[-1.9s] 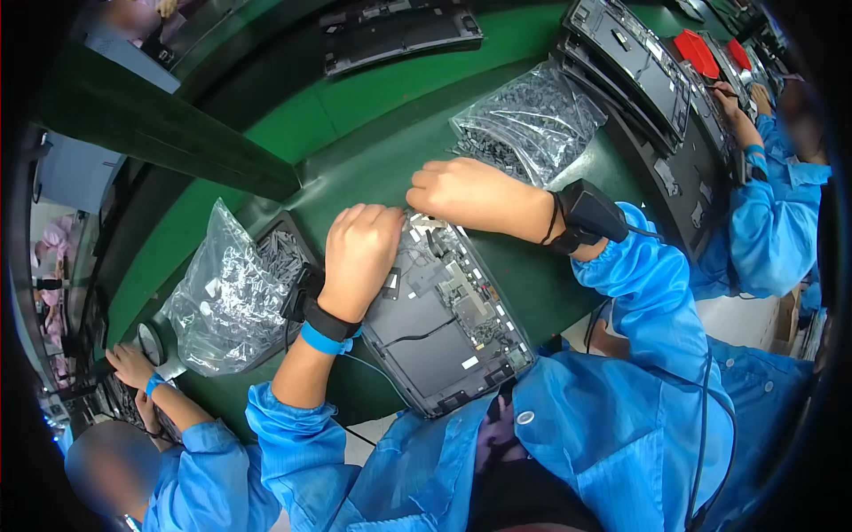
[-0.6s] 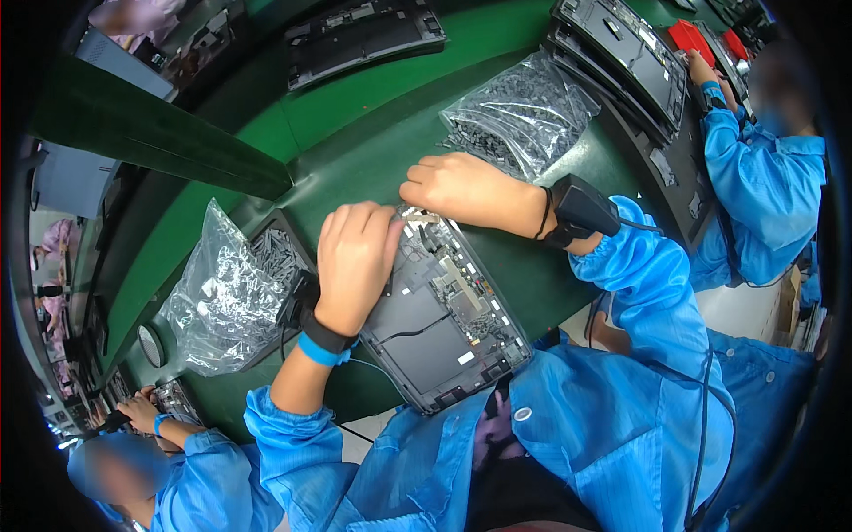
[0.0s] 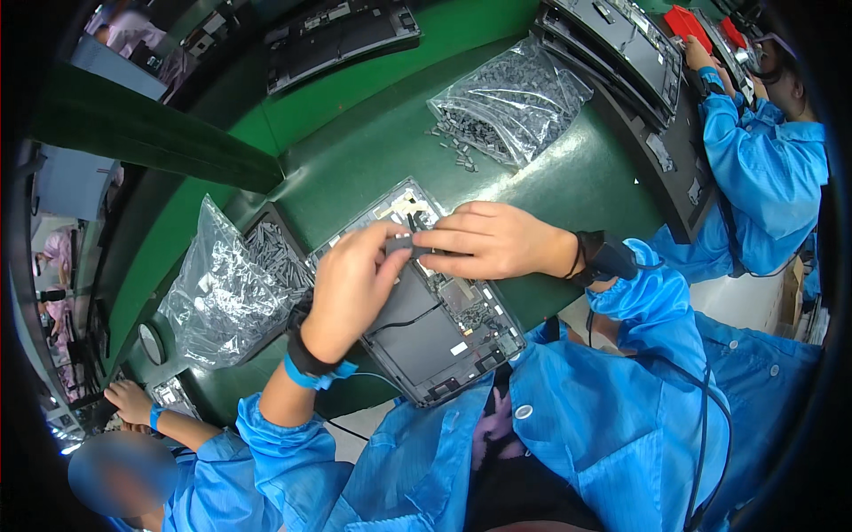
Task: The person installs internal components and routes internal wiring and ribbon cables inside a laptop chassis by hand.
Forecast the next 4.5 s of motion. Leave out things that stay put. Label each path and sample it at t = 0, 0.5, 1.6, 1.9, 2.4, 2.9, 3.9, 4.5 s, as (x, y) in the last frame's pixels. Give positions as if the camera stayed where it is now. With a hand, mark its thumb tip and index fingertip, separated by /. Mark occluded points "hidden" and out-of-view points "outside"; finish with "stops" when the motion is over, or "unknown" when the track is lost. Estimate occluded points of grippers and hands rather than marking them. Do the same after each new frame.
open gray laptop chassis: (419, 298) (424, 294) (426, 291) (424, 291) (421, 289) (420, 292) (387, 296) (389, 19)
open gray laptop chassis: (341, 43) (341, 43) (341, 43) (341, 43) (341, 43) (341, 43) (341, 43) (255, 101)
left hand: (402, 255)/(399, 232) (371, 197)/(374, 183) (379, 207)/(388, 189) (377, 208)/(390, 188) (378, 208)/(391, 189) (376, 214)/(389, 191) (390, 339)/(341, 289) (225, 162)/(224, 152)
right hand: (454, 256)/(431, 253) (431, 228)/(425, 219) (433, 231)/(415, 216) (432, 236)/(417, 222) (430, 239)/(408, 226) (439, 244)/(419, 221) (490, 276)/(491, 210) (444, 10)/outside

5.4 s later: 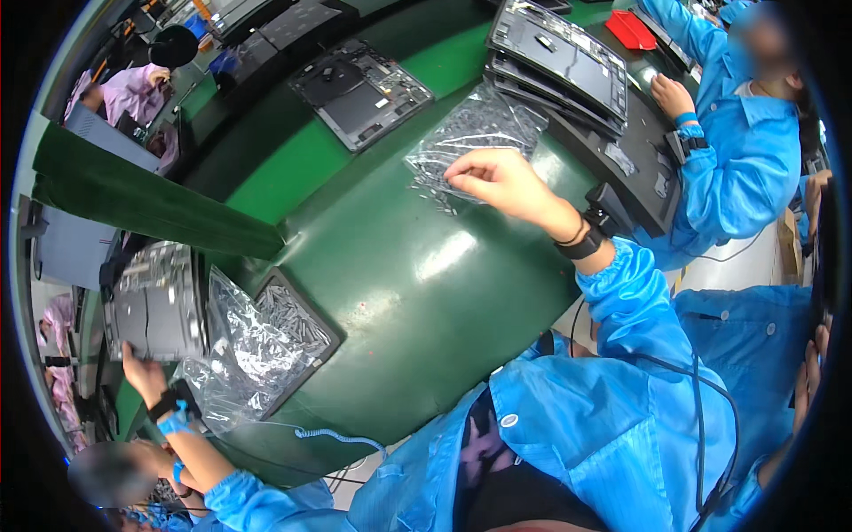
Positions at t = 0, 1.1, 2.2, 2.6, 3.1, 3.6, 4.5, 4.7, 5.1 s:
open gray laptop chassis: (157, 302) (438, 324) stops
left hand: (125, 337)/(131, 330) (356, 324)/(346, 331) (433, 255)/(412, 221) (437, 281)/(434, 271) (275, 330)/(274, 326) (289, 327)/(286, 326) (339, 308)/(335, 293) (372, 296)/(364, 277) (390, 288)/(384, 278)
right hand: (455, 181)/(446, 176) (413, 171)/(413, 168) (415, 178)/(414, 172) (418, 167)/(419, 166) (422, 169)/(426, 164) (431, 200)/(430, 198) (439, 222)/(438, 214) stops

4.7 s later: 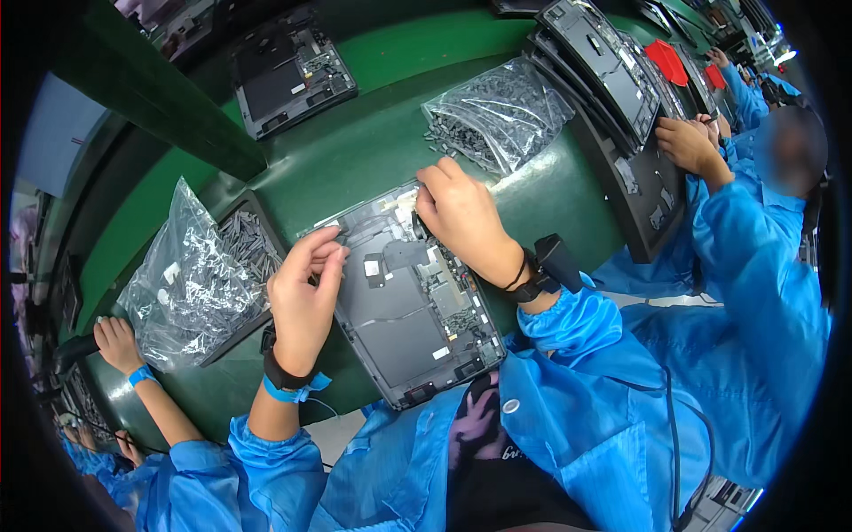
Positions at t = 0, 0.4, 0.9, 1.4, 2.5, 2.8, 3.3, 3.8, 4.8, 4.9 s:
left hand: (336, 253)/(331, 229) (357, 247)/(353, 236) (354, 249)/(351, 241) (358, 248)/(354, 240) (359, 249)/(356, 242) (355, 247)/(349, 241) (373, 255)/(356, 240) (369, 201)/(370, 187) (383, 199)/(382, 192) (383, 199)/(382, 194)
right hand: (426, 191)/(427, 187) (429, 192)/(426, 180) (433, 183)/(429, 177) (429, 193)/(429, 188) (427, 189)/(427, 177) (432, 187)/(429, 172) (397, 243)/(393, 233) (426, 198)/(429, 195) (408, 185)/(411, 183) (409, 188)/(413, 186)

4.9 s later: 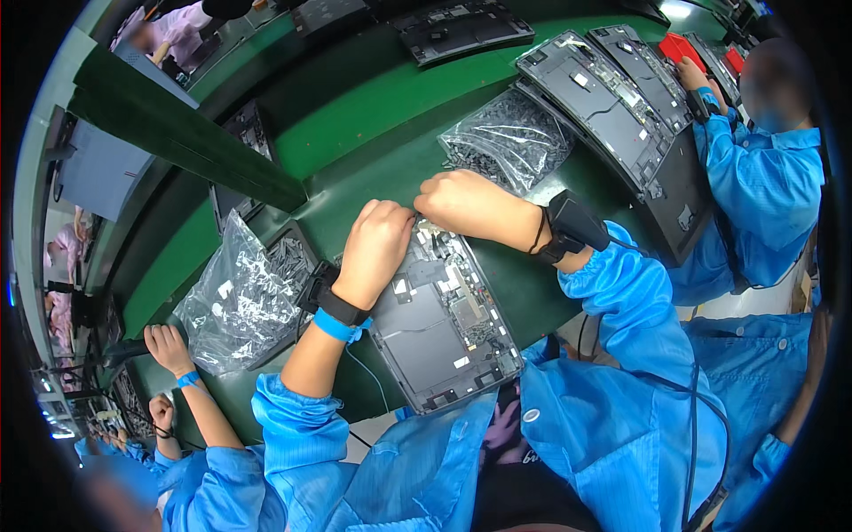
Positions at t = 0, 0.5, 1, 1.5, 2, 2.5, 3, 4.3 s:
left hand: (410, 224)/(408, 220) (411, 224)/(405, 225) (411, 222)/(405, 220) (409, 225)/(403, 216) (418, 255)/(408, 245) (404, 215)/(408, 207) (408, 223)/(411, 214) (393, 245)/(389, 214)
right hand: (433, 213)/(437, 210) (433, 214)/(434, 210) (430, 214)/(434, 210) (432, 211)/(430, 204) (472, 257)/(457, 245) (452, 248)/(440, 235) (452, 254)/(438, 234) (470, 250)/(439, 231)

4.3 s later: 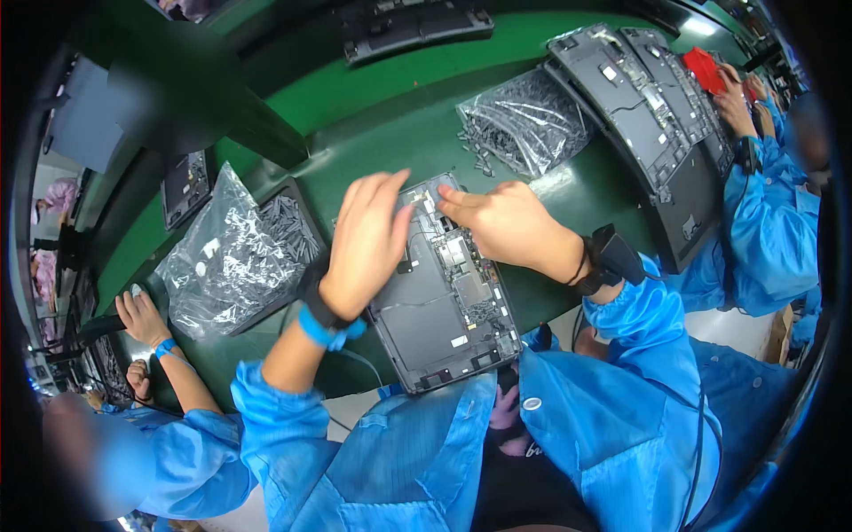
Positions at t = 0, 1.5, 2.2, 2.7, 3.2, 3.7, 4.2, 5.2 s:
open gray laptop chassis: (433, 286) (243, 106) (194, 166) stops
open gray laptop chassis: (415, 29) (425, 32) (418, 6) (442, 164) (415, 281) (424, 288) (420, 282) (411, 286)
left hand: (400, 214)/(400, 180) (218, 160)/(223, 122) (238, 179)/(248, 153) (373, 191)/(377, 161) (373, 319)/(372, 294) (435, 232)/(436, 199) (455, 282)/(469, 243) (299, 257)/(295, 253)
right hand: (479, 228)/(449, 203) (465, 20)/(484, 23) outside (513, 246)/(511, 198) (494, 165)/(492, 160) (479, 167)/(478, 164) (446, 177)/(447, 172) (453, 183)/(453, 173)

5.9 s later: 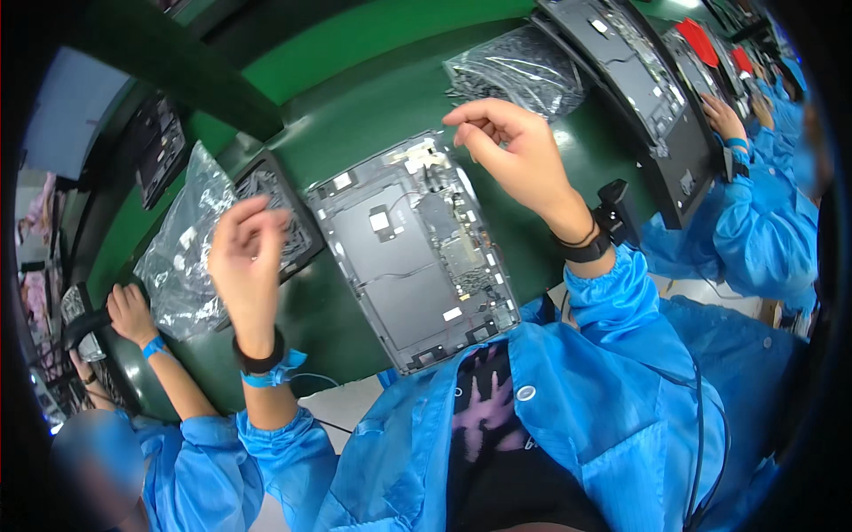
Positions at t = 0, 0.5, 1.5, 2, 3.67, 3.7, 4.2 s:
open gray laptop chassis: (413, 253) (413, 253) (423, 253) (424, 251) (423, 258) stops
left hand: (268, 216)/(264, 199) (396, 202)/(386, 152) (374, 150)/(374, 140) (391, 153)/(390, 148) (395, 155)/(392, 148) stops
right hand: (461, 130)/(448, 120) (407, 177)/(396, 171) (431, 135)/(426, 128) (436, 150)/(439, 147) (427, 144)/(430, 140) stops

